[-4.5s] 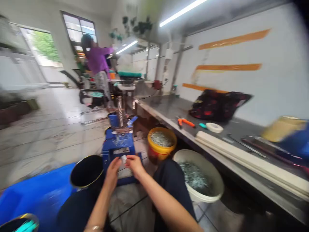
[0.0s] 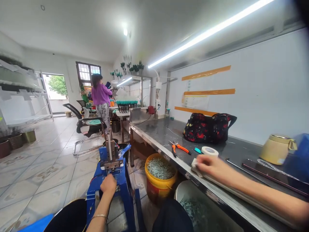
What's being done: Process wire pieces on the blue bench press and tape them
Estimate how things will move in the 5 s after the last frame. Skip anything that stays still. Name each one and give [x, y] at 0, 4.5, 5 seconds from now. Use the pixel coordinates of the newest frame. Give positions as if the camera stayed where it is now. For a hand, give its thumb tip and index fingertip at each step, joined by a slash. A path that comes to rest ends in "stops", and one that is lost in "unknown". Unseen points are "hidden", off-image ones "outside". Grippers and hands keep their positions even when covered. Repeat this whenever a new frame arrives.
pair of teal-tipped fishing floats: [198, 151] [155, 104] [152, 105]
left hand: [113, 180]/[113, 181] [157, 103]/[158, 109] [157, 108]/[159, 111]

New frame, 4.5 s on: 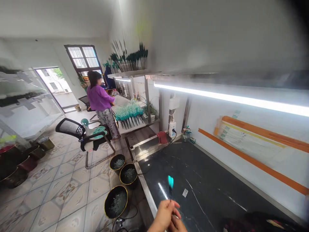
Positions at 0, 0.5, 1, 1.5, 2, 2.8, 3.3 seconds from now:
pair of teal-tipped fishing floats: [170, 182] [164, 156] [209, 138] [200, 122] [191, 125] stops
left hand: [174, 197]/[177, 204] [174, 183]/[177, 187] [165, 180]/[163, 174] [164, 186]/[160, 179] [164, 186]/[161, 178] unknown

